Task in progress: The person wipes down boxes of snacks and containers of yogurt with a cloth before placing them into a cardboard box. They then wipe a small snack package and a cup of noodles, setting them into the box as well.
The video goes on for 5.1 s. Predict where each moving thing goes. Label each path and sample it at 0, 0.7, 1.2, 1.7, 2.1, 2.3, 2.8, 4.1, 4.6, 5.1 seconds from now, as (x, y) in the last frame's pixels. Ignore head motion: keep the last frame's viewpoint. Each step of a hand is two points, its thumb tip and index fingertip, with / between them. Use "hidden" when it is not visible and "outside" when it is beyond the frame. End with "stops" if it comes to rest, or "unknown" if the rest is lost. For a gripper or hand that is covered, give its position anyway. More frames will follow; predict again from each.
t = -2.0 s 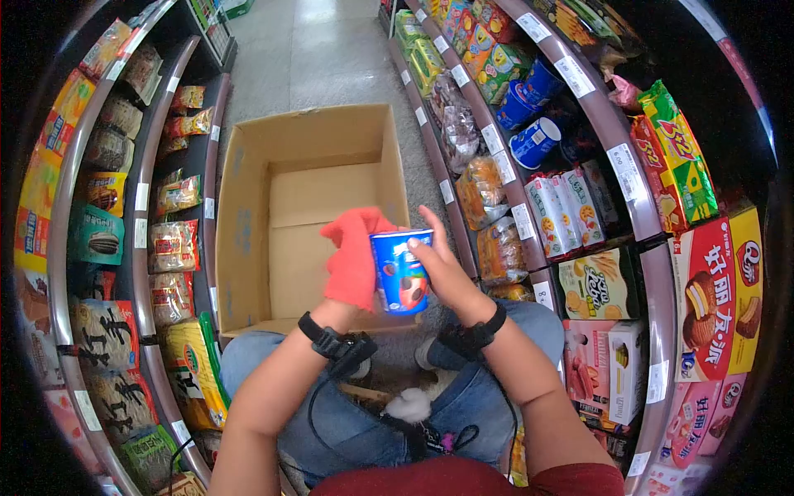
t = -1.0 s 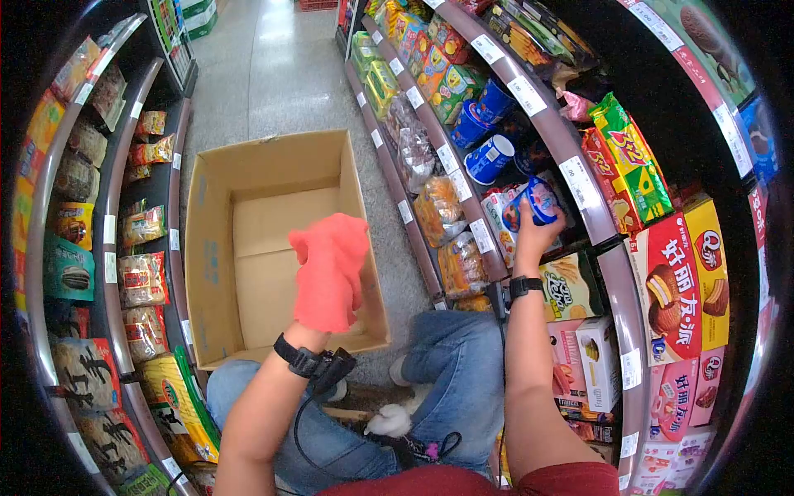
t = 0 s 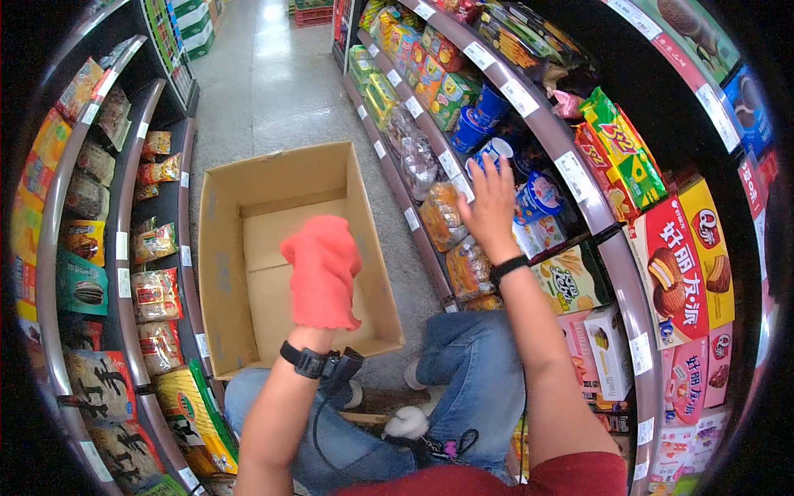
red cleaning cloth: (323, 270) (330, 262) (331, 266) (349, 293) (359, 302) (375, 302) (316, 282) (382, 286) (341, 286) (304, 268)
blue cookie cup with white picture: (493, 156) (489, 159) (397, 240) (381, 280) (392, 268) (405, 246) (360, 277) (401, 237) (376, 253) (359, 286)
left hand: (336, 241)/(344, 233) (318, 243)/(337, 236) (385, 286)/(363, 208) (377, 278)/(367, 237) (396, 284)/(388, 247) (401, 288)/(393, 255) (346, 260)/(333, 240) (382, 261)/(372, 255) (386, 280)/(354, 247) (298, 235)/(338, 231)
right hand: (468, 192)/(483, 158) (483, 159)/(504, 149) (390, 254)/(433, 186) (365, 301)/(379, 248) (380, 285)/(400, 236) (395, 257)/(403, 234) (364, 308)/(369, 251) (398, 252)/(400, 238) (383, 279)/(387, 231) (358, 332)/(364, 262)

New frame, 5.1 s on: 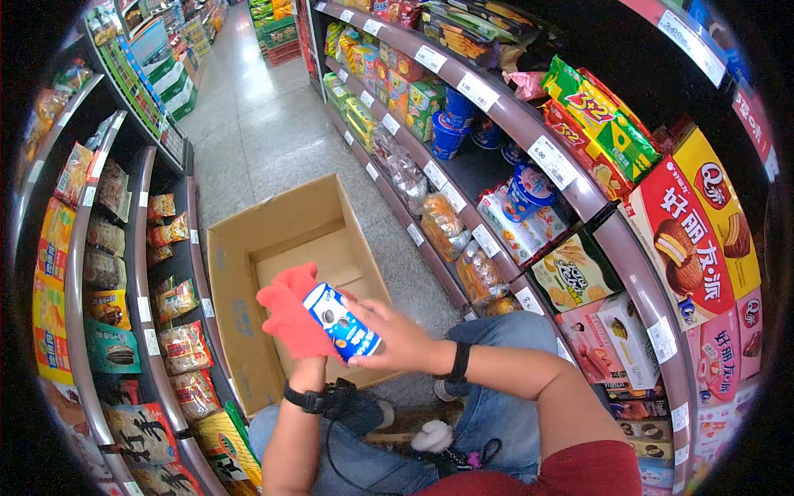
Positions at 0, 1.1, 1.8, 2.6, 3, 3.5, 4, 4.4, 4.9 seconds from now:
red cleaning cloth: (293, 312) (305, 311) (251, 286) (292, 285) (292, 284) (306, 288) (292, 290) (280, 294) (282, 303)
blue cookie cup with pink picture: (528, 192) (528, 192) (528, 192) (528, 192) (528, 192) (528, 192) (527, 202) (526, 209) (524, 218)
blue cookie cup with white picture: (341, 322) (357, 328) (420, 193) (468, 159) (473, 159) (475, 161) (471, 170) stops
left hand: (281, 283)/(319, 272) (306, 284)/(314, 284) (217, 284)/(234, 251) (254, 280)/(284, 259) (266, 272)/(296, 255) (276, 280)/(304, 262) (264, 273)/(296, 252) (254, 282)/(281, 257) (251, 291)/(279, 265)
right hand: (354, 364)/(347, 298) (357, 364)/(354, 297) (403, 214)/(433, 190) (455, 170)/(499, 142) (467, 170)/(494, 146) (470, 171)/(493, 156) (476, 182)/(496, 152) (518, 211)/(538, 170) (531, 242)/(549, 191)

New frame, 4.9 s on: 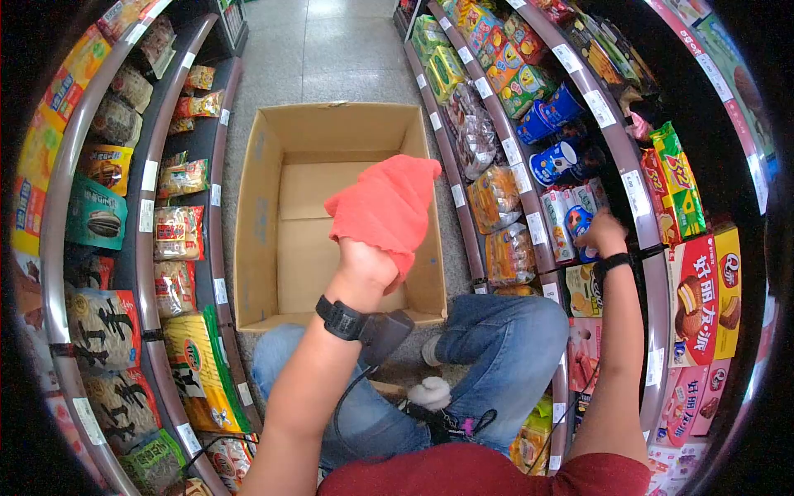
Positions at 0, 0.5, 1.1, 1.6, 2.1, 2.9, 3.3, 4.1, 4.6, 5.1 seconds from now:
red cleaning cloth: (385, 211) (371, 213) (380, 210) (401, 206) (394, 210) (388, 209) (330, 194) (364, 211) (372, 168) (362, 82)
blue cookie cup with pink picture: (581, 224) (600, 189) (581, 147) stops
small wooden stool: (395, 392) (395, 392) (395, 392) (395, 392) (395, 392) (395, 392) (395, 392) (404, 371) (403, 344) (364, 290)
left hand: (353, 184)/(395, 168) (345, 185)/(384, 169) (360, 182)/(399, 170) (387, 171)/(428, 168) (385, 181)/(419, 172) (377, 170)/(413, 164) (288, 170)/(325, 150) (306, 153)/(351, 144) (347, 155)/(371, 146) (354, 74)/(371, 79)
right hand: (580, 246)/(607, 212) (588, 184)/(598, 191) (566, 145)/(591, 148) (563, 145)/(590, 147) (546, 141)/(558, 114) (650, 286)/(618, 233) (490, 241)/(480, 221) (405, 396)/(410, 403) (381, 376)/(384, 379) (350, 294)/(346, 302)

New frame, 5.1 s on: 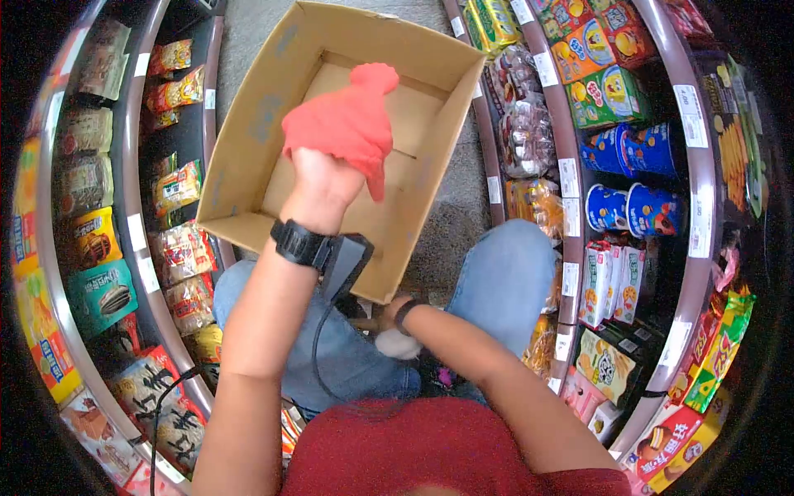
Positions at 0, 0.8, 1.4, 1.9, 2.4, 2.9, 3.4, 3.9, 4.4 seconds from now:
red cleaning cloth: (345, 124) (260, 131) (542, 247) (426, 147) (449, 149) (460, 218) (404, 138) (409, 153) (432, 158)
blue cookie cup with white base: (649, 150) (649, 150) (649, 150) (649, 150) (649, 150) (649, 150) (655, 149) (652, 144) (655, 131)
left hand: (331, 103)/(358, 120) (173, 102)/(226, 31) (496, 237)/(515, 216) (471, 172)/(484, 148) (480, 199)/(500, 176) (527, 217)/(556, 176) (413, 89)/(467, 73) (447, 122)/(456, 104) (479, 134)/(491, 118)
right hand: (363, 319)/(360, 320) (407, 324)/(407, 291) (537, 243)/(522, 232) (392, 192)/(406, 180) (375, 235)/(411, 193) (515, 168)/(544, 102) (657, 143)/(678, 152) (647, 133)/(682, 147) (651, 123)/(681, 143)

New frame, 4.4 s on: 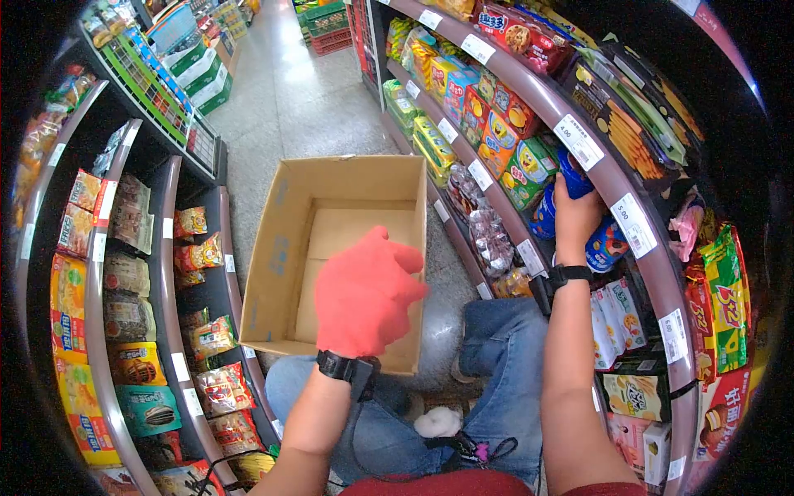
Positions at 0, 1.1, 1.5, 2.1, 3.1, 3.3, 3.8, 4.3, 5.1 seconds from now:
red cleaning cloth: (366, 293) (387, 299) (403, 303) (379, 305) (391, 304) (391, 302) (370, 284) (391, 281) (374, 302)
blue cookie cup with white base: (574, 172) (418, 294) (446, 258) (409, 301) (423, 284) (424, 286) (411, 265) (418, 266) (397, 269)
left hand: (390, 268)/(398, 254) (443, 309)/(415, 233) (427, 288)/(419, 231) (426, 305)/(413, 260) (426, 320)/(414, 248) (426, 330)/(425, 249) (408, 274)/(389, 229) (420, 249)/(406, 222) (374, 258)/(388, 259)
right hand: (559, 171)/(595, 166) (419, 317)/(415, 253) (441, 282)/(447, 216) (413, 326)/(397, 271) (421, 312)/(418, 258) (421, 312)/(420, 257) (403, 293)/(420, 250) (410, 274)/(421, 253) (403, 302)/(421, 249)

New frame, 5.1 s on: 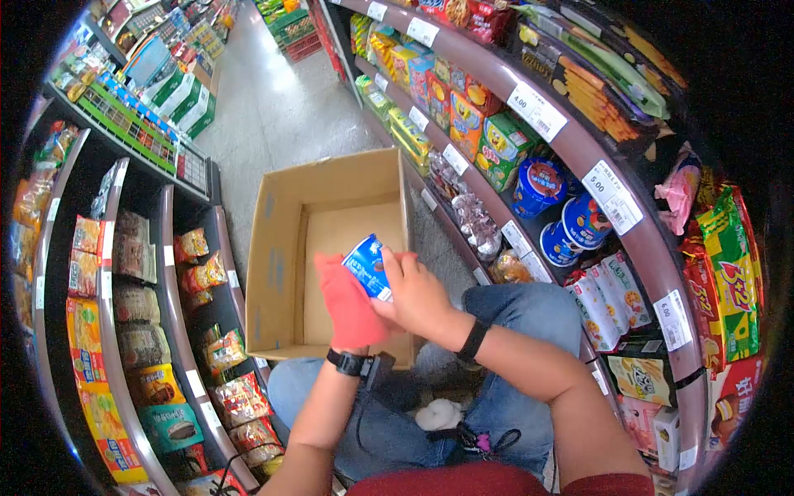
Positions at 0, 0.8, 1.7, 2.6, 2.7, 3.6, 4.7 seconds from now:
red cleaning cloth: (349, 305) (352, 299) (328, 288) (346, 304) (347, 303) (368, 300) (338, 303)
blue cookie cup with white base: (371, 269) (373, 264) (370, 271) (375, 266) (379, 265) (402, 276) (346, 272)
left hand: (342, 262)/(359, 261) (339, 250)/(354, 242) (333, 254)/(340, 242) (406, 298)/(370, 244) (405, 294)/(371, 245) (394, 291)/(370, 251) (360, 287)/(352, 294)
right hand: (377, 302)/(388, 247) (373, 286)/(394, 237) (387, 299)/(380, 244) (379, 299)/(388, 222) (378, 296)/(394, 217) (388, 255)/(394, 252) (439, 217)/(422, 232)

